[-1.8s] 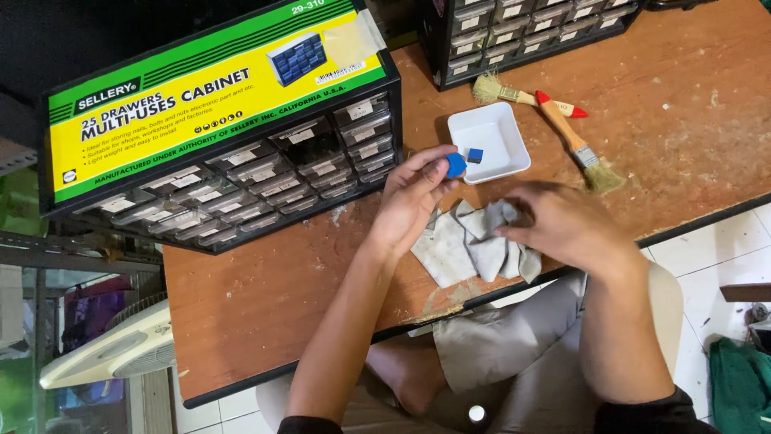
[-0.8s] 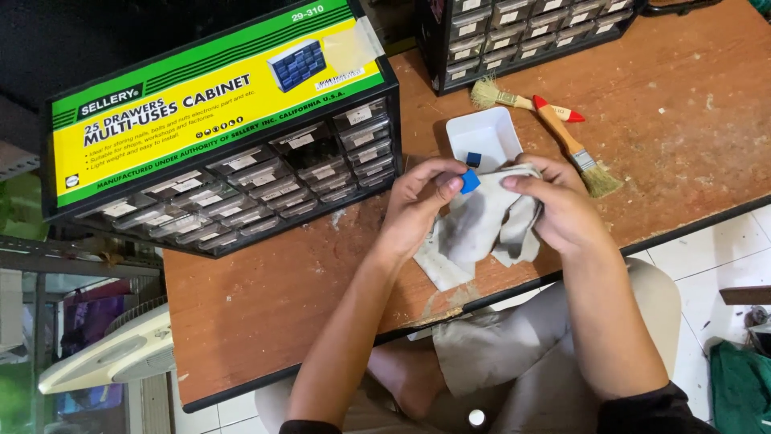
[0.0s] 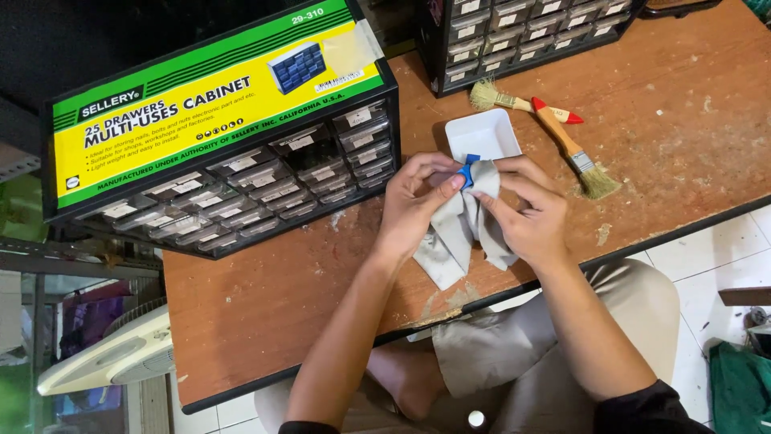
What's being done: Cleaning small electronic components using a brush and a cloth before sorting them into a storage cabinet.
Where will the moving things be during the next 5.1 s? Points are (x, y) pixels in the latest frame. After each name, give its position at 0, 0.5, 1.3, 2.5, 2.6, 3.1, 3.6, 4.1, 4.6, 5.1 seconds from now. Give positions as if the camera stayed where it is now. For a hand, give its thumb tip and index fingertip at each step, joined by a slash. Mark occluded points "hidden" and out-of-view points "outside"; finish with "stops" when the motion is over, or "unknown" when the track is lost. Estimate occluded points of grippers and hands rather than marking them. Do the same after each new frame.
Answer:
left hand: (463, 178)/(451, 159) (467, 185)/(452, 163) (468, 183)/(466, 164) (471, 191)/(472, 179) (470, 191)/(472, 178) (467, 195)/(471, 177) (465, 198)/(475, 178) (462, 191)/(470, 168) (463, 187)/(470, 172) (463, 200)/(452, 174)
right hand: (473, 186)/(479, 178) (471, 190)/(471, 171) (478, 178)/(484, 175) (479, 170)/(476, 164) (478, 175)/(475, 166) (475, 183)/(473, 170) (482, 193)/(479, 178) (475, 180)/(473, 165) (475, 179)/(473, 175) (474, 196)/(472, 186)

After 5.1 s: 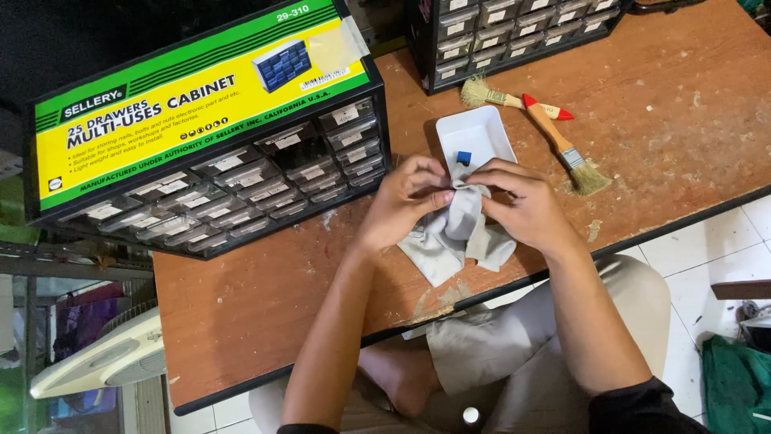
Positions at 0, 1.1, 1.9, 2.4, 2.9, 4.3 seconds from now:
grey cloth: (458, 231) (457, 216) stops
small blue component: hidden (448, 169) (448, 173) (447, 185) (455, 166) (457, 168)
left hand: (453, 196)/(443, 170) (443, 173)/(435, 154) (453, 183)/(443, 163) (446, 176)/(445, 159) (452, 174)/(449, 151) (457, 181)/(454, 153)
right hand: (464, 192)/(462, 182) (465, 175)/(466, 165) (460, 178)/(460, 168) (474, 167)/(471, 161) (465, 166)/(468, 150) (456, 177)/(462, 152)

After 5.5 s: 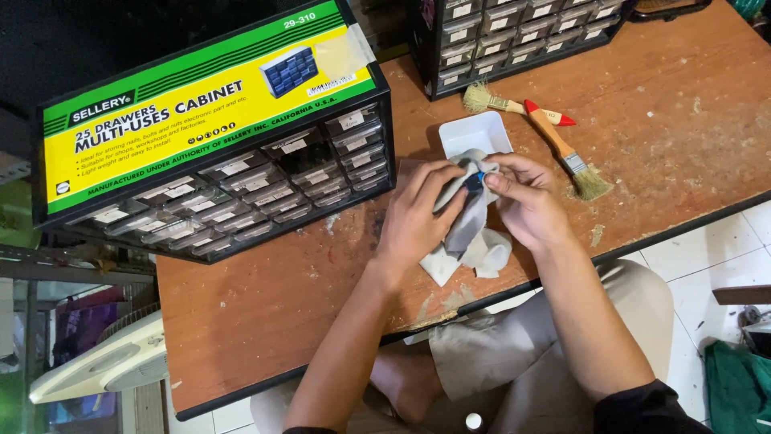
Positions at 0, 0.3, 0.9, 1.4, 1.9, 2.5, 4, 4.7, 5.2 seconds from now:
grey cloth: (466, 222) (465, 222) (468, 213) (474, 216) (470, 225) (482, 212) (485, 235) stops
small blue component: (477, 178) (467, 178) (437, 164) (455, 175) (460, 181) (436, 176) hidden hidden hidden
small blue component: hidden hidden hidden hidden hidden (466, 162) (479, 166) (453, 176) (429, 174)
orange-handled paintbrush with red tip: (564, 149) (564, 149) (564, 149) (564, 149) (564, 149) (564, 149) (564, 149) (564, 148) (554, 129)
left hand: (463, 189)/(465, 174) (464, 187)/(465, 172) (441, 176)/(429, 162) (460, 188)/(464, 161) (456, 196)/(461, 169) (442, 187)/(437, 165) (469, 192)/(458, 152) (457, 182)/(462, 156) (432, 182)/(447, 165)
right hand: (477, 174)/(481, 156) (470, 173)/(476, 156) (503, 147)/(496, 145) (499, 163)/(502, 140) (469, 178)/(474, 169) (542, 156)/(526, 151) (483, 171)/(477, 167) (547, 162)/(570, 137) (548, 156)/(559, 122)

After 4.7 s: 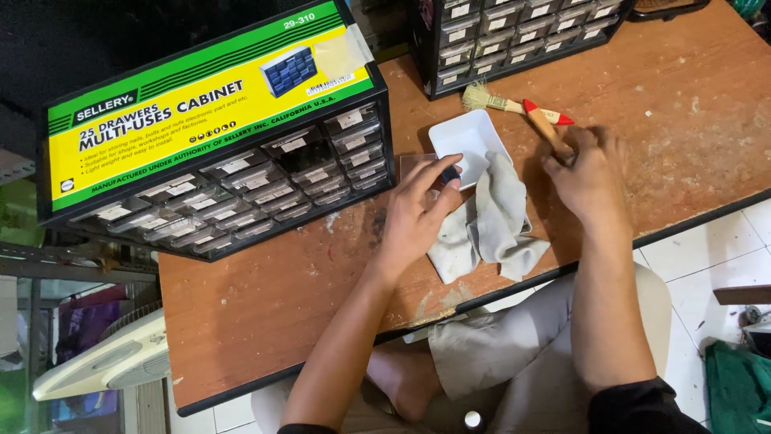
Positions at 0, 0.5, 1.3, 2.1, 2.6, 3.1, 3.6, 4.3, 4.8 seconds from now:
small blue component: (449, 175) (426, 172) (434, 157) (440, 162) (438, 163) (436, 161) (444, 164) stops
orange-handled paintbrush with red tip: (561, 147) (550, 128) (542, 169) (557, 188) (549, 186) (553, 180) (558, 186) (563, 183) (559, 173)
left hand: (454, 180)/(458, 154) (429, 180)/(444, 164) (430, 168)/(437, 143) (432, 169)/(431, 138) (432, 173)/(434, 143) (431, 173)/(433, 144) (441, 177)/(441, 149) (437, 174)/(441, 144) (438, 173)/(447, 150)
right hand: (544, 161)/(568, 136) (545, 155)/(556, 121) (507, 176)/(506, 153) (524, 186)/(513, 170) (525, 189)/(507, 180) (526, 183)/(509, 174) (519, 187)/(506, 175) (535, 177)/(524, 159) (529, 169)/(520, 154)

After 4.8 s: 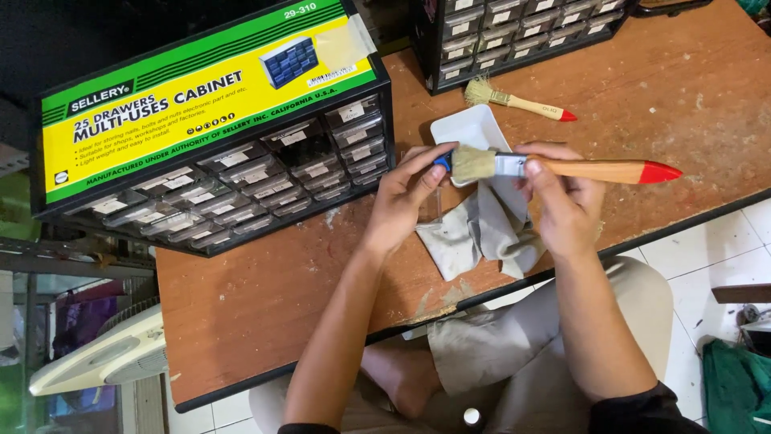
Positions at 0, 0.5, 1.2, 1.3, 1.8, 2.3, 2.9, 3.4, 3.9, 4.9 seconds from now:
left hand: (440, 168)/(450, 144) (440, 169)/(449, 141) (441, 167)/(449, 140) (440, 167)/(447, 138) (440, 170)/(448, 143) (442, 170)/(441, 137) (437, 166)/(448, 139) (437, 167)/(449, 146) (449, 179)/(447, 149) (444, 170)/(436, 135)
right hand: (533, 164)/(524, 149) (520, 181)/(509, 164) (550, 156)/(545, 135) (529, 174)/(522, 152) (530, 185)/(511, 163) (530, 172)/(521, 150) (548, 157)/(533, 138) (544, 152)/(535, 132) (545, 166)/(533, 146) (522, 186)/(511, 173)

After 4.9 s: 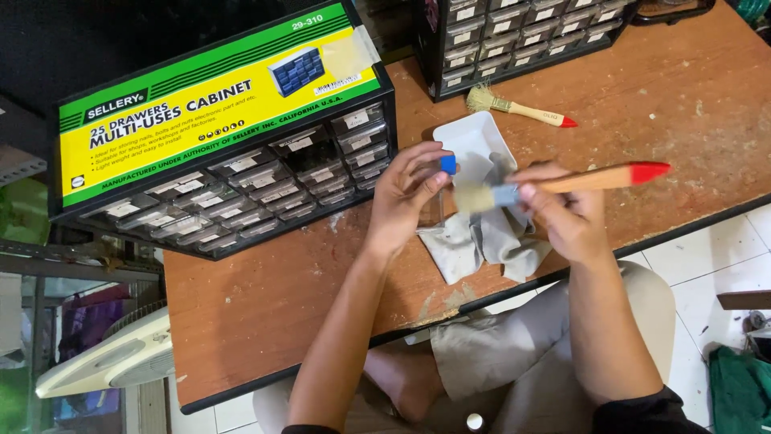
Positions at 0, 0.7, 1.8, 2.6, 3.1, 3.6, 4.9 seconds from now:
small blue component: (447, 164) (449, 173) (443, 166) (450, 168) (439, 163) hidden (423, 154)
orange-handled paintbrush with red tip: (561, 184) (586, 165) (564, 171) (572, 167) (560, 143) (529, 125) (546, 168)
left hand: (446, 176)/(438, 141) (454, 186)/(446, 156) (446, 175)/(446, 153) (453, 176)/(454, 155) (445, 169)/(439, 150) (438, 167)/(425, 148) (429, 163)/(419, 147)
right hand: (523, 191)/(512, 178) (561, 157)/(552, 139) (532, 160)/(526, 147) (535, 157)/(527, 148) (512, 140)/(505, 129) (474, 136)/(465, 120) (494, 166)/(486, 157)

